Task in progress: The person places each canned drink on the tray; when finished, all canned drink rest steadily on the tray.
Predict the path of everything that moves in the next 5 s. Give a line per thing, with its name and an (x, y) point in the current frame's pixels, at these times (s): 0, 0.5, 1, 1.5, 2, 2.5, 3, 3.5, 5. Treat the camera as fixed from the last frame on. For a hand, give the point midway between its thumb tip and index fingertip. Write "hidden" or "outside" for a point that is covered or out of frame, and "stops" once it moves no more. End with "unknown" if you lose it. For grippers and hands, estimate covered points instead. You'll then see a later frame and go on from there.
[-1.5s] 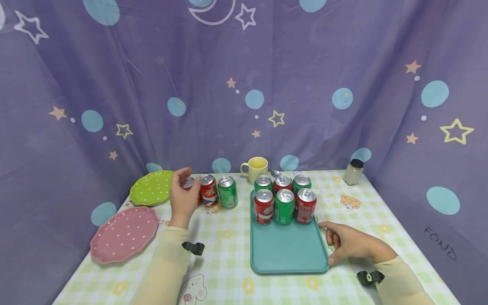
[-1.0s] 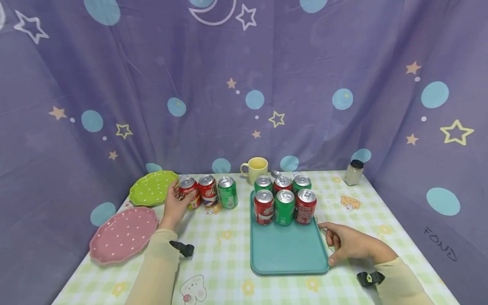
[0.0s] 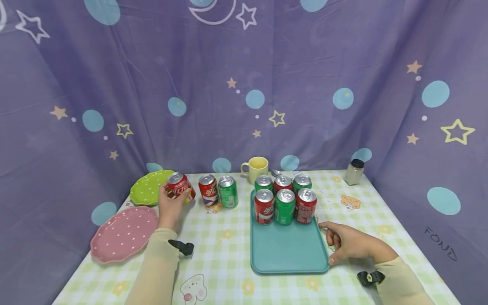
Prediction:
red cola can with yellow patch: (180, 188) (168, 167) (200, 170) (256, 197) (299, 222) (310, 225) stops
left hand: (175, 184) (163, 164) (195, 169) (253, 194) (296, 219) (305, 220) (306, 219) (304, 218) (200, 183)

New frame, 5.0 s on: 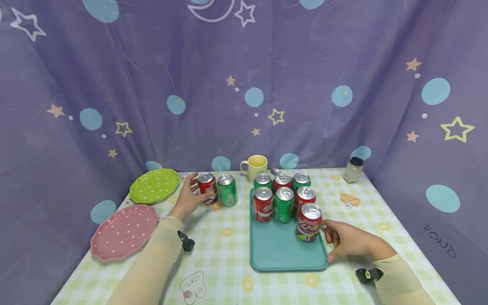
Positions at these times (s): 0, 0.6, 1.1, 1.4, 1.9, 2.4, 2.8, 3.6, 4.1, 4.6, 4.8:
red cola can with blue patch: (207, 189) (207, 189) (200, 184) (207, 186) (241, 201) (271, 218) (280, 220) (287, 223) stops
left hand: (199, 182) (204, 185) (196, 182) (204, 184) (238, 200) (269, 215) (277, 219) (283, 221) (282, 221) (258, 198) (234, 183)

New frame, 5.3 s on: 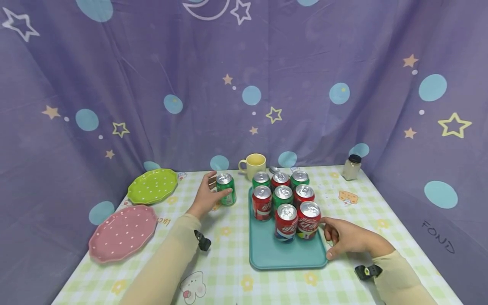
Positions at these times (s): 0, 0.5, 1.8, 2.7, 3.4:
green soda can: (226, 190) (226, 190) (254, 220) (264, 223) (264, 223)
left hand: (218, 180) (223, 184) (251, 213) (259, 216) (257, 216)

